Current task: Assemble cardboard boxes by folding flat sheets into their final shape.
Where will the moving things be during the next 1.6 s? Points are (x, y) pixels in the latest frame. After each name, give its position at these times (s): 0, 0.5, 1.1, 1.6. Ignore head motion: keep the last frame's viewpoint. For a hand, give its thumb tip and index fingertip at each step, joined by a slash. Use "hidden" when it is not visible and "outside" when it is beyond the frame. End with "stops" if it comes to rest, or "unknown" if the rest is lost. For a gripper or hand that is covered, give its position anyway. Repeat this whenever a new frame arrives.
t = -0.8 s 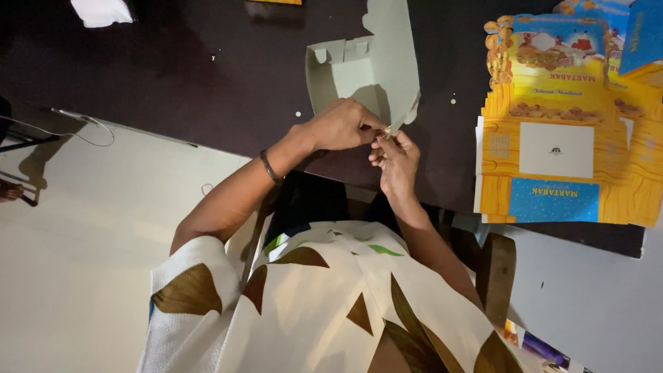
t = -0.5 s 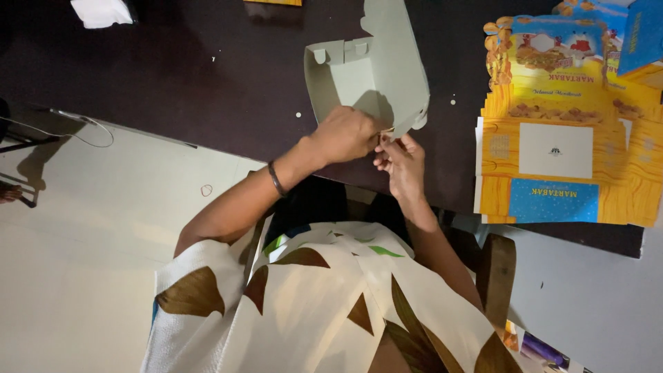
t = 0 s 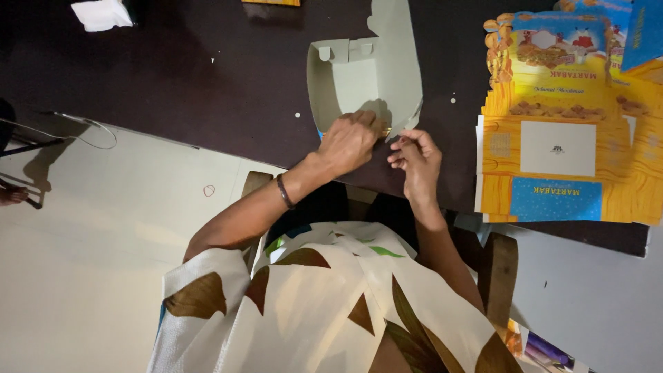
left hand: (373, 136)/(372, 135) (372, 139)/(379, 120) (326, 117)/(322, 91) (320, 116)/(323, 91)
right hand: (402, 142)/(401, 135) (397, 141)/(405, 125) (375, 127)/(397, 92) (367, 135)/(391, 96)

